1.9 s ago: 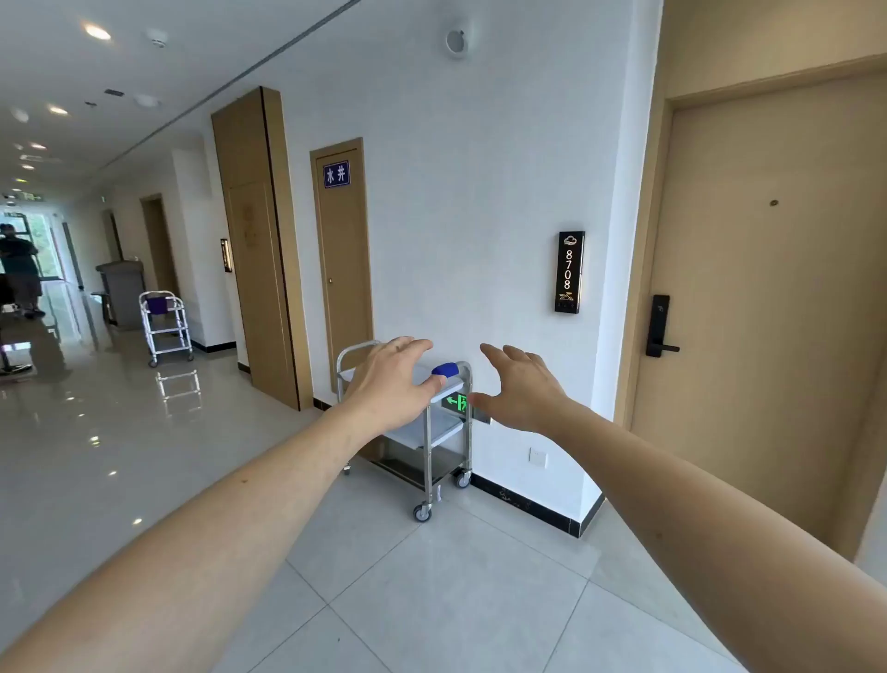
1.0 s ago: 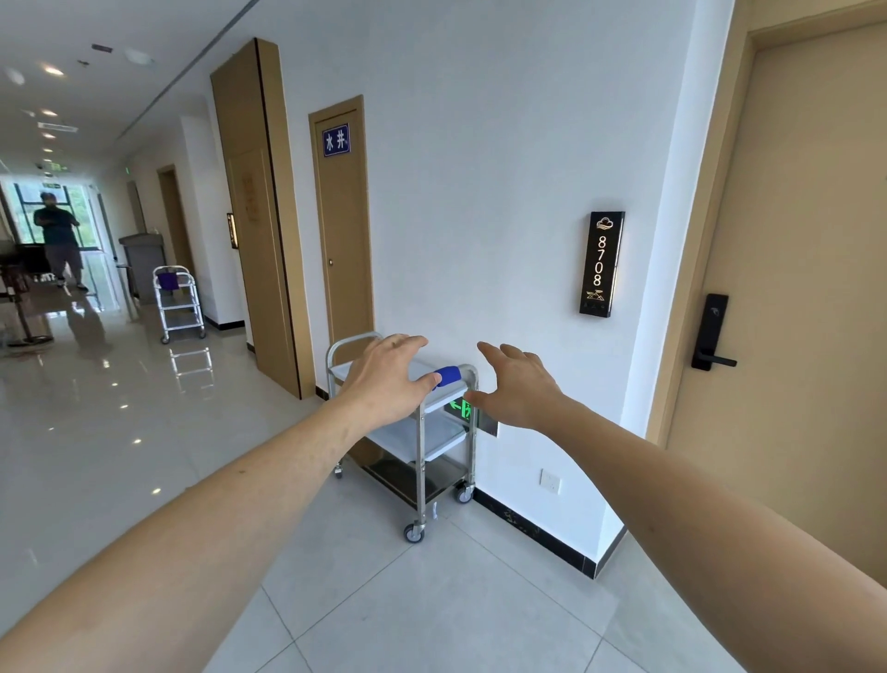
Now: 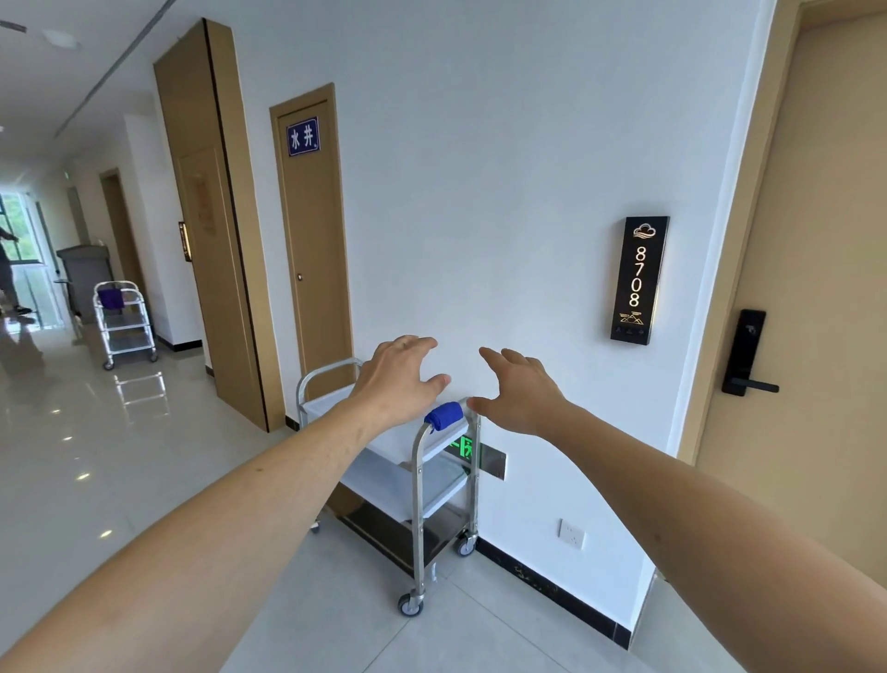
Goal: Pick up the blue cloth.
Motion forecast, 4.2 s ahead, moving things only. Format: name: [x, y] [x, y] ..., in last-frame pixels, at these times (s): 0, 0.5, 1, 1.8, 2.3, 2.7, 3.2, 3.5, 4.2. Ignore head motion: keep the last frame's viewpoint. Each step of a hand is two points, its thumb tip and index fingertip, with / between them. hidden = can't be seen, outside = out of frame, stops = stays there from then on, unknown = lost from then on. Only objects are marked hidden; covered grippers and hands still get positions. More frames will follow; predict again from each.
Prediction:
left hand: [448, 371]/[433, 336] [435, 366]/[425, 339] [464, 335]/[455, 316] [455, 327]/[446, 312] [427, 309]/[422, 298] [418, 310]/[413, 300] [420, 343]/[416, 337] [426, 366]/[421, 362] [437, 387]/[436, 384]
right hand: [469, 397]/[486, 345] [453, 387]/[465, 348] [479, 348]/[488, 323] [462, 340]/[469, 321] [432, 320]/[441, 305] [424, 318]/[434, 305] [431, 350]/[440, 342] [435, 373]/[443, 369] [445, 391]/[454, 390]

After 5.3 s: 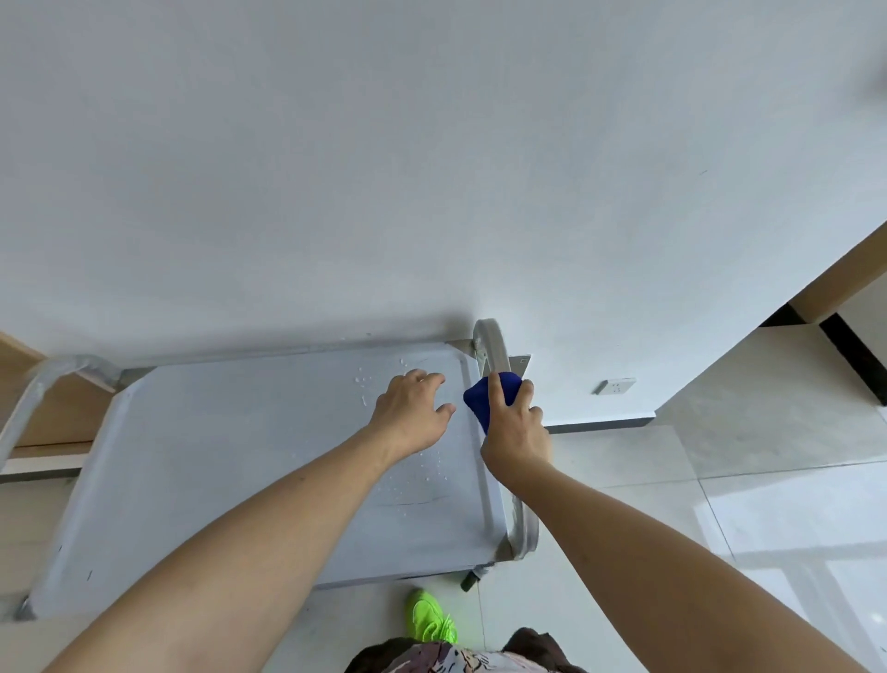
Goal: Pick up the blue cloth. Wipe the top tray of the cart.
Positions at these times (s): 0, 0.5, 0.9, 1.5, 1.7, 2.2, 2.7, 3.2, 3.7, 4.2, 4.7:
blue cloth: [491, 397] [490, 431] [476, 492] [428, 529] [411, 522] [417, 533] [430, 527] [440, 520] [435, 482] [426, 380] [425, 373]
left hand: [452, 401]/[439, 374] [454, 450]/[437, 411] [428, 500]/[406, 454] [349, 519]/[350, 478] [333, 522]/[334, 480] [348, 533]/[350, 497] [373, 500]/[372, 469] [375, 514]/[376, 429] stops
right hand: [496, 443]/[498, 376] [521, 467]/[504, 403] [507, 524]/[487, 457] [456, 564]/[443, 499] [415, 549]/[429, 487] [394, 552]/[405, 521] [410, 538]/[423, 521] [405, 528]/[422, 493] [396, 480]/[417, 445] [392, 374]/[414, 351] [394, 367]/[413, 346]

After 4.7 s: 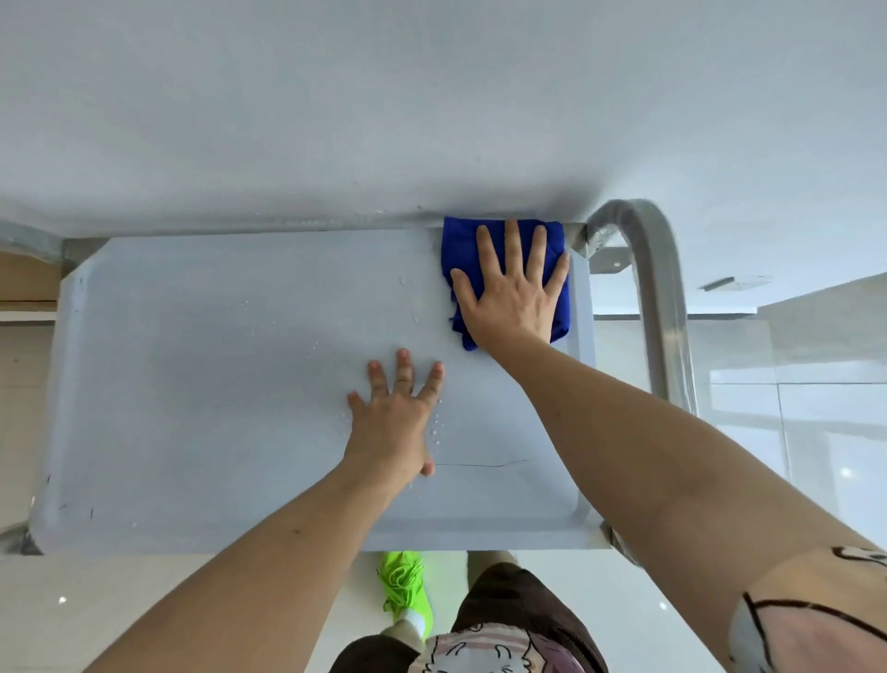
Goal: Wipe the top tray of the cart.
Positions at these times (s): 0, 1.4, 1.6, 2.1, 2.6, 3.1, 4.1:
blue cloth: [506, 279] [420, 519] [414, 486] [415, 374] [414, 274] [414, 323] [358, 534]
left hand: [428, 464]/[432, 356] [395, 422]/[402, 351] [336, 405]/[341, 353] [351, 398]/[343, 327] [348, 403]/[341, 325] [347, 410]/[345, 328] [318, 427]/[339, 331]
right hand: [461, 270]/[489, 232] [364, 518]/[397, 469] [353, 479]/[392, 425] [358, 361]/[398, 317] [358, 262]/[403, 227] [356, 311]/[398, 272] [295, 542]/[348, 493]

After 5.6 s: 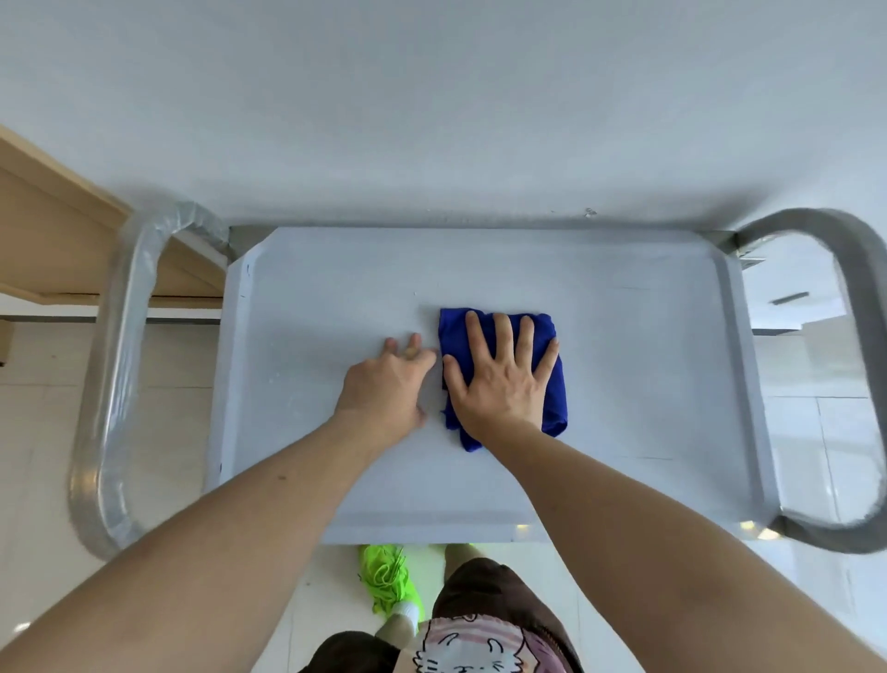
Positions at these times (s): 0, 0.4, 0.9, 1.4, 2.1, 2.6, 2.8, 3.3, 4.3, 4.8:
blue cloth: [503, 375] [498, 298] [500, 323] [492, 445] [403, 531] [406, 439] [407, 397] [393, 281] [298, 292] [305, 399]
left hand: [416, 412]/[429, 351] [419, 406]/[431, 337] [418, 410]/[432, 340] [420, 416]/[429, 345] [418, 412]/[427, 344] [303, 354]/[296, 315] [298, 360]/[295, 315] [300, 365]/[296, 316] [241, 412]/[225, 366] [209, 379]/[190, 353]
right hand: [452, 356]/[476, 315] [450, 283]/[473, 245] [451, 311]/[469, 274] [442, 428]/[463, 392] [355, 540]/[379, 497] [356, 421]/[379, 381] [357, 380]/[380, 343] [343, 268]/[365, 235] [239, 290]/[259, 258] [253, 406]/[260, 361]

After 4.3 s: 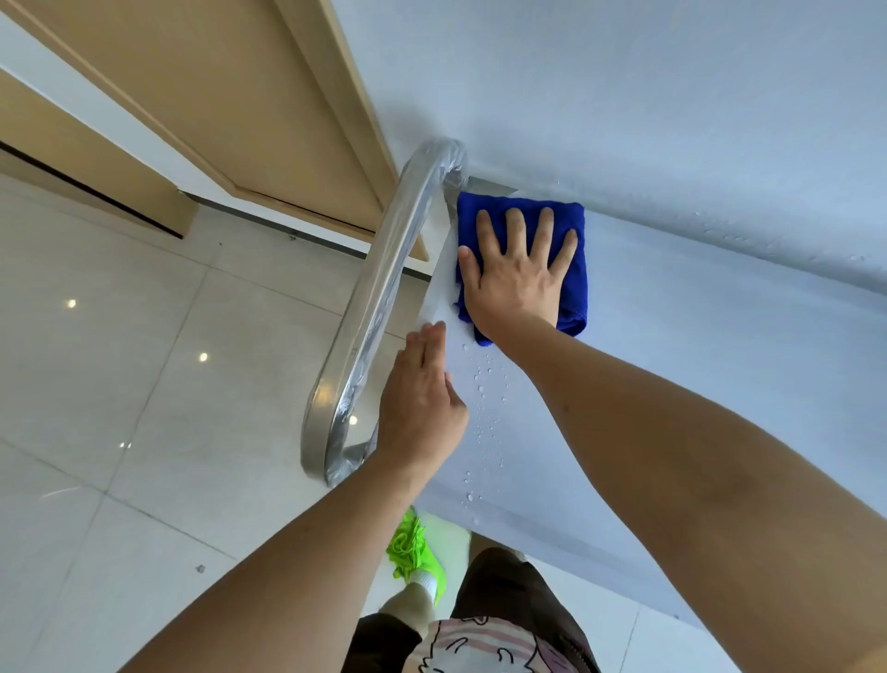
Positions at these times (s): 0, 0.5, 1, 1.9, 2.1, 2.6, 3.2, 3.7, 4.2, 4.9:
blue cloth: [521, 266] [500, 379] [466, 517] [458, 405] [479, 345] [503, 274] [619, 330] [755, 363] outside outside
left hand: [439, 371]/[436, 321] [440, 334]/[415, 299] [460, 381]/[438, 343] [404, 496]/[400, 449] [439, 471]/[433, 424] [535, 451]/[492, 392] [564, 460]/[540, 391] [737, 526]/[695, 416] [812, 553]/[841, 440] [824, 578]/[831, 449]
right hand: [470, 248]/[490, 219] [450, 370]/[465, 325] [407, 527]/[418, 478] [402, 399]/[410, 352] [427, 333]/[437, 288] [454, 254]/[470, 214] [580, 302]/[604, 263] [719, 332]/[737, 293] [869, 374]/outside outside

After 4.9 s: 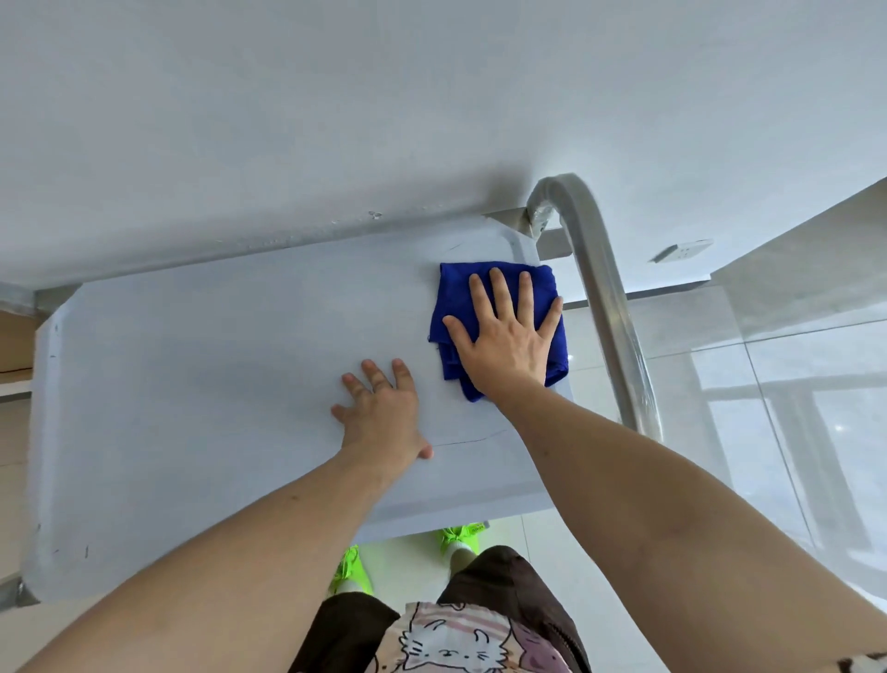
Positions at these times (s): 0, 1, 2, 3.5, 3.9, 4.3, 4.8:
blue cloth: [499, 327] [369, 397] [84, 476] [370, 509] [502, 477] [526, 484] [422, 515]
left hand: [427, 452]/[391, 357] [316, 470]/[291, 419] [60, 645]/[63, 607] [292, 560]/[294, 514] [426, 544]/[415, 502] [433, 563]/[421, 502] [315, 643]/[300, 580]
right hand: [452, 313]/[479, 276] [319, 394]/[343, 348] [13, 499]/[43, 442] [322, 541]/[336, 478] [456, 478]/[483, 425] [489, 491]/[520, 451] [379, 530]/[416, 492]

